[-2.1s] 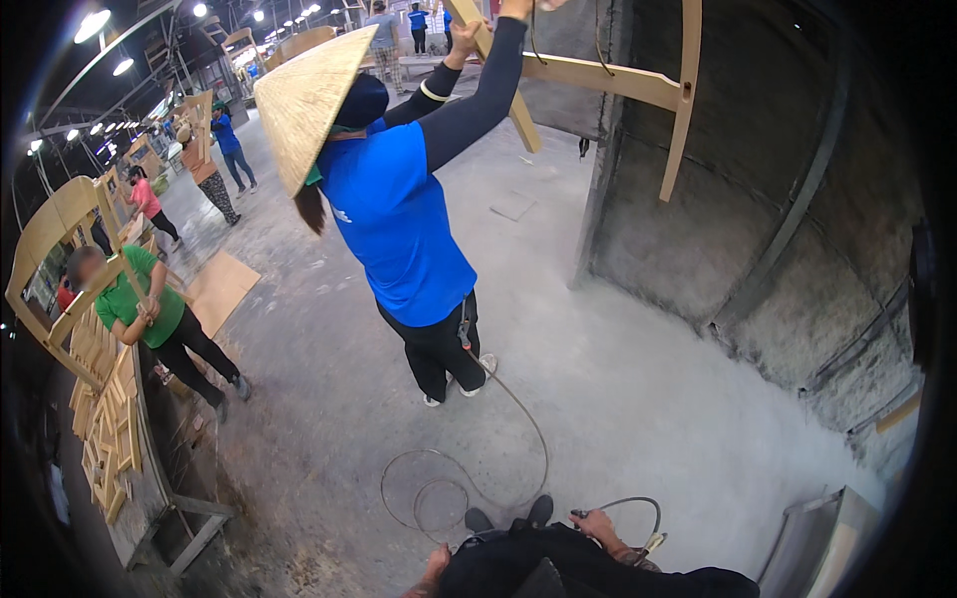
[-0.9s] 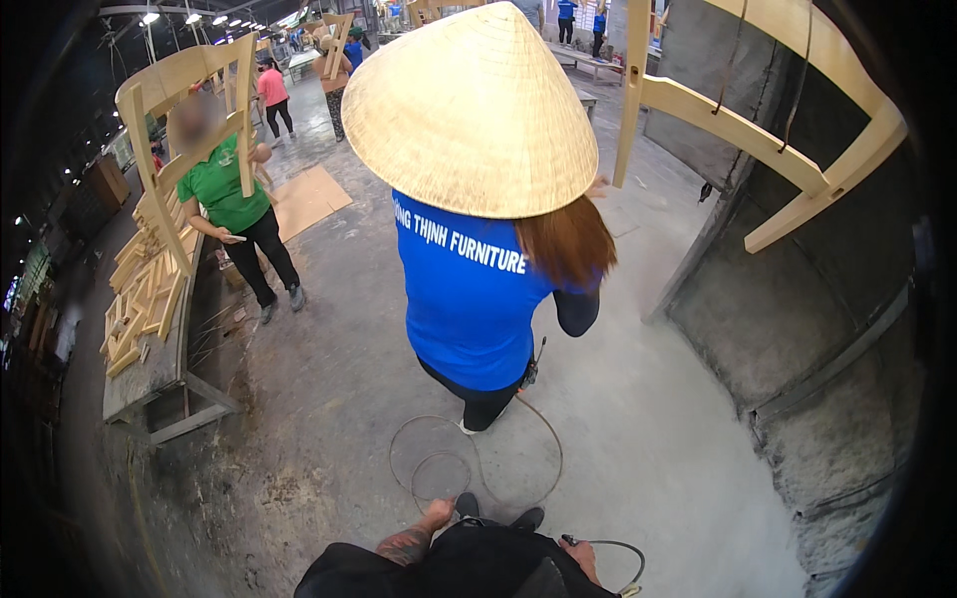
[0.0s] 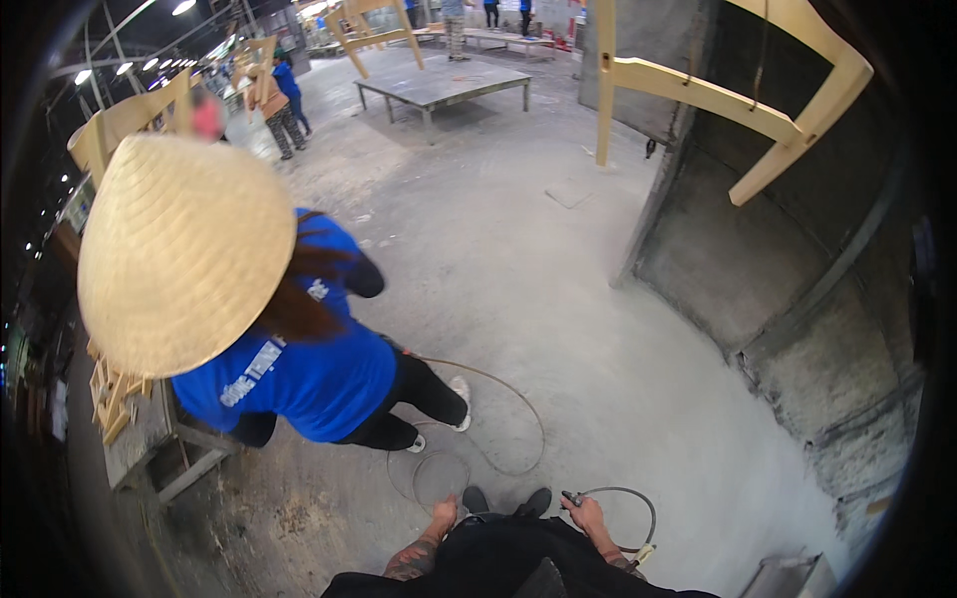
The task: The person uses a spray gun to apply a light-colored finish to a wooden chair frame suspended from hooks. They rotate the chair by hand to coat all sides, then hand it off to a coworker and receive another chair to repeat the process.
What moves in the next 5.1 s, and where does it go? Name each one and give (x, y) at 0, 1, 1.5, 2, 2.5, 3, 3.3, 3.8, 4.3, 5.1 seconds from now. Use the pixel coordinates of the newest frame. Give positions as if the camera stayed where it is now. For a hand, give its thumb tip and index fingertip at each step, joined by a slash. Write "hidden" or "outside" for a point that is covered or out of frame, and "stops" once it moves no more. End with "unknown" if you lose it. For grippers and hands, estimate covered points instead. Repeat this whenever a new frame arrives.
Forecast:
wooden chair frame: (706, 96) (706, 96) (706, 96) (706, 96) (706, 96) (706, 96) (706, 96) (829, 145) (695, 101) (829, 178)
spray gun with hose: (573, 499) (578, 505) (573, 503) (570, 500) (572, 499) (629, 442) (662, 458) (710, 456) (730, 396) (761, 383)
left hand: (453, 492)/(456, 507) (454, 489)/(460, 506) (451, 489)/(455, 503) (450, 487)/(450, 499) (454, 489)/(454, 501) (633, 295)/(623, 283) (791, 242)/(776, 197) (809, 246)/(805, 223) (692, 262)/(706, 245) (702, 271)/(689, 274)
right hand: (561, 500)/(572, 507) (566, 507)/(582, 512) (560, 504)/(577, 509) (558, 501)/(573, 506) (559, 501)/(575, 504) (623, 436)/(628, 448) (659, 450)/(660, 465) (708, 445)/(703, 459) (731, 389)/(725, 397) (750, 396)/(763, 388)

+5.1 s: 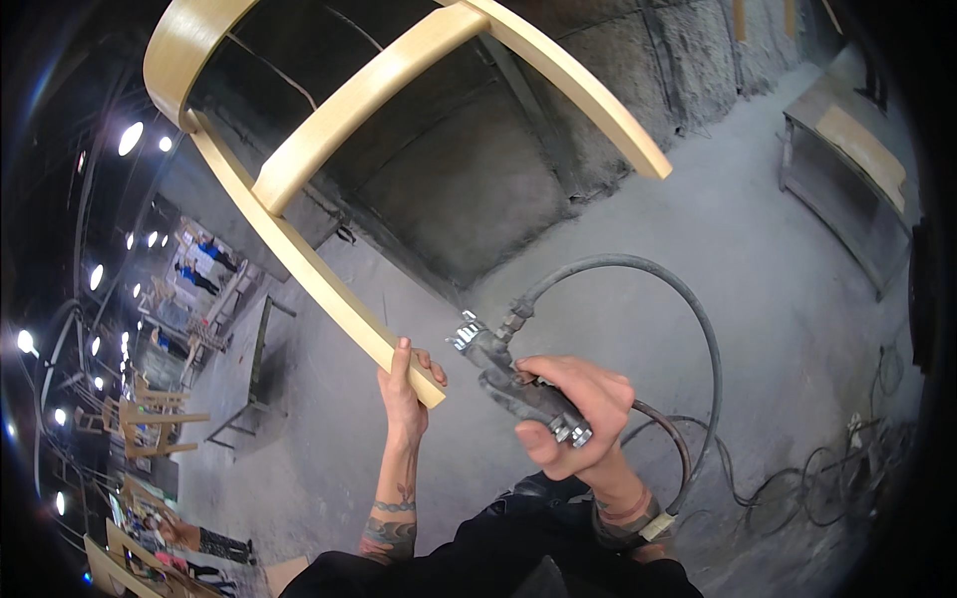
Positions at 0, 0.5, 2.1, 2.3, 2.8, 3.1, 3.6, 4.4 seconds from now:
wooden chair frame: (359, 102) (399, 77) (394, 82) (379, 79) (369, 94) (376, 107) (398, 119) (425, 106)
spray gun with hose: (516, 381) (707, 388) (435, 334) (598, 118) outside hidden (834, 165) (808, 415)
left hand: (404, 342)/(413, 348) (452, 407)/(432, 381) (460, 416)/(442, 386) (456, 374)/(439, 350) (441, 285)/(426, 270) (444, 280)/(429, 263) stops
right hand: (516, 422)/(533, 366) (731, 435)/(705, 382) (435, 374)/(445, 300) (635, 148)/(599, 124) outside unknown

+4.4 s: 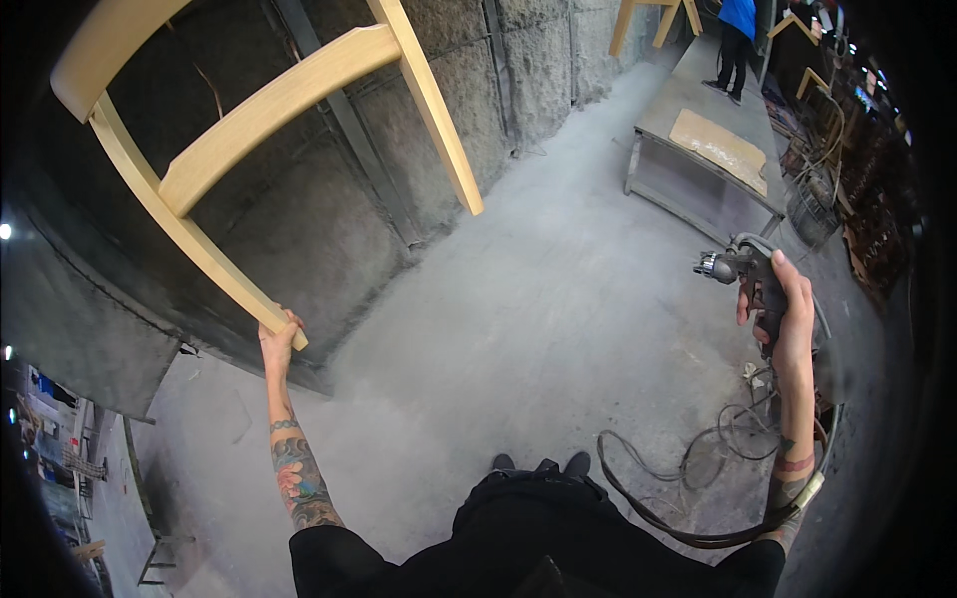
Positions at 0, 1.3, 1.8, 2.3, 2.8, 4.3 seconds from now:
wooden chair frame: (272, 108) (239, 112) (262, 148) (199, 310) (281, 145) (316, 72)
spray gun with hose: (751, 281) outside (573, 299) (581, 236) (595, 197) outside
left hand: (294, 324)/(281, 308) (289, 373)/(307, 339) (272, 437)/(289, 426) (248, 456)/(267, 427) (244, 451)/(269, 418) (436, 393)/(416, 373)
right hand: (786, 243)/(751, 271) outside (619, 254)/(605, 290) (647, 186)/(574, 218) (666, 161)/(584, 180) (556, 2)/outside

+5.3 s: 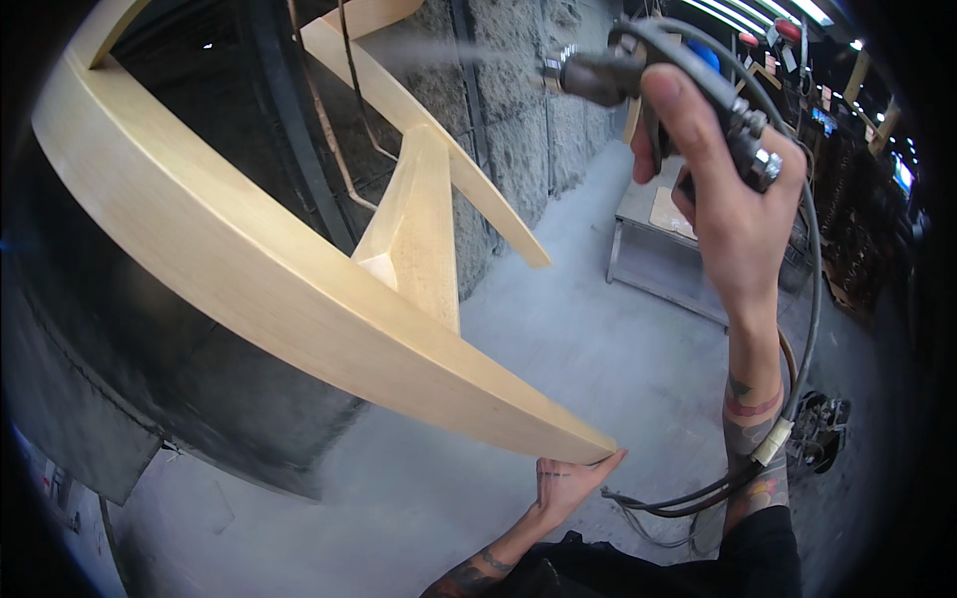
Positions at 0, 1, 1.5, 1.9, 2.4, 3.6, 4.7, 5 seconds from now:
wooden chair frame: (411, 217) (346, 219) (475, 161) (529, 150) (542, 141) (516, 166) (376, 288) (443, 231)
spray gun with hose: (665, 93) (709, 314) (702, 335) (662, 301) (674, 326) (839, 270) (676, 447) (596, 399)
left hand: (621, 456)/(603, 456) (623, 416)/(598, 419) (604, 421)/(580, 416) (607, 427)/(573, 426) (432, 519)/(412, 507) (532, 485)/(545, 464) (368, 548)/(394, 527) (372, 564)/(401, 543)
right hand: (678, 99)/(648, 80) (716, 315)/(708, 317) (735, 317)/(694, 326) (691, 291)/(656, 304) (694, 312)/(674, 326) (854, 274)/(836, 270) (695, 445)/(670, 454) (602, 407)/(584, 397)

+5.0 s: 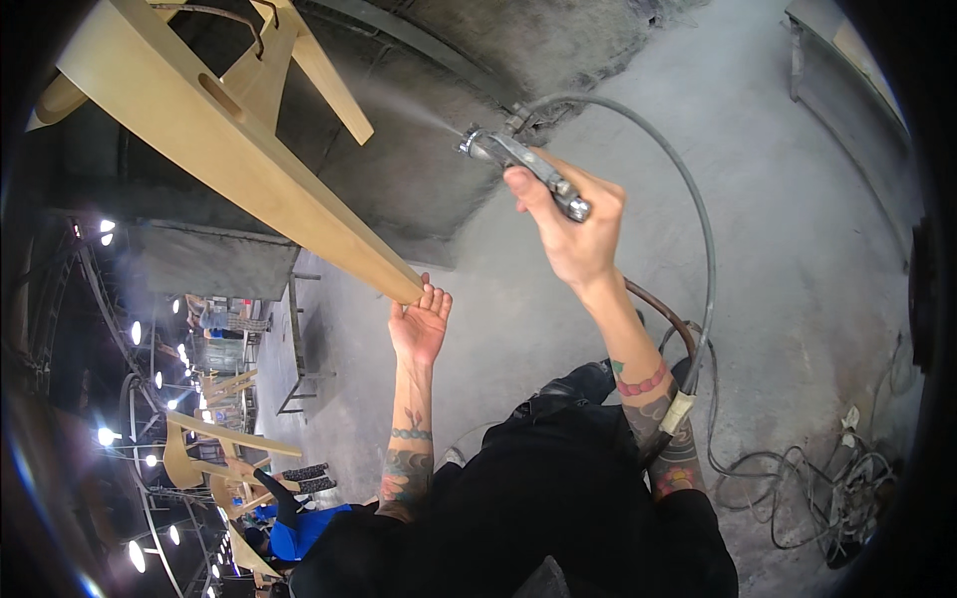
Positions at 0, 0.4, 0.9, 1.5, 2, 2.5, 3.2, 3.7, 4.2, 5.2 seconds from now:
wooden chair frame: (247, 90) (242, 75) (279, 57) (296, 5) (318, 7) (326, 13) outside outside outside outside
spray gun with hose: (523, 167) (509, 153) outside (860, 92) hidden (779, 293) (865, 312) (849, 263) (710, 273) hidden
left hand: (398, 291)/(423, 276) (407, 288)/(435, 272) (407, 285)/(441, 272) (405, 247)/(436, 234) (390, 216)/(413, 205) (381, 212)/(419, 193) (390, 147)/(428, 129) (417, 112)/(432, 105) (432, 165)/(446, 171) (452, 191)/(466, 196)
right hand: (509, 179)/(520, 162) (493, 153)/(503, 149) outside unknown

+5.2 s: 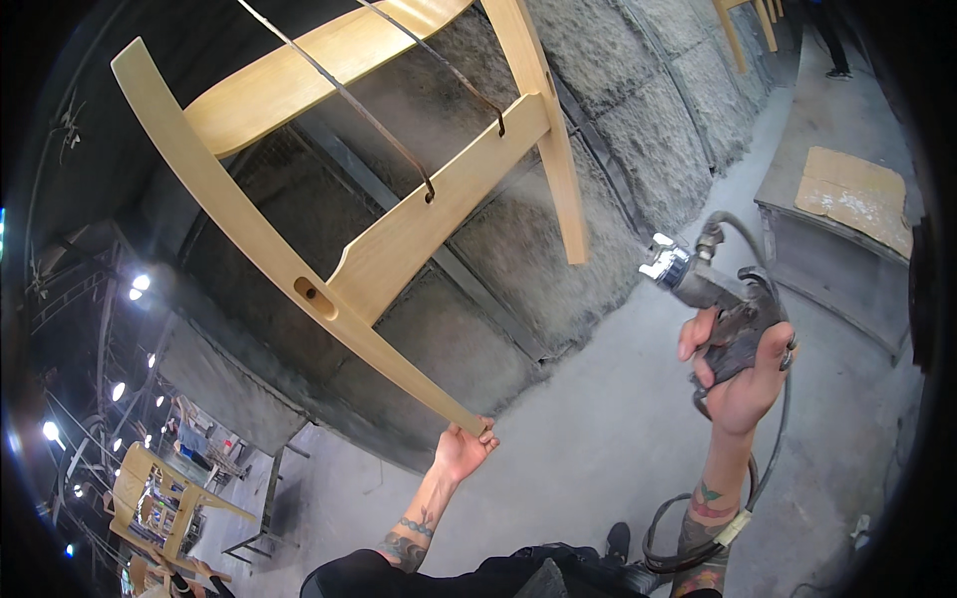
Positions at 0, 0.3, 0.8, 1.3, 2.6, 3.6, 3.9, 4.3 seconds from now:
wooden chair frame: (437, 206) (442, 202) (431, 192) (442, 195) (467, 195) (486, 191) (496, 184) (509, 179)
spray gun with hose: (718, 302) (746, 302) (755, 390) (828, 323) (650, 325) hidden hidden hidden
left hand: (465, 416)/(476, 422) (463, 414)/(475, 419) (459, 394)/(467, 397) (448, 359)/(454, 364) (455, 345)/(470, 347) (462, 338)/(472, 337) (468, 333)/(475, 331) (478, 328)/(485, 327)
right hand: (798, 321)/(719, 309) (808, 308)/(740, 313) (777, 383)/(749, 392) (870, 331)/(820, 325) (643, 338)/(662, 317) unknown

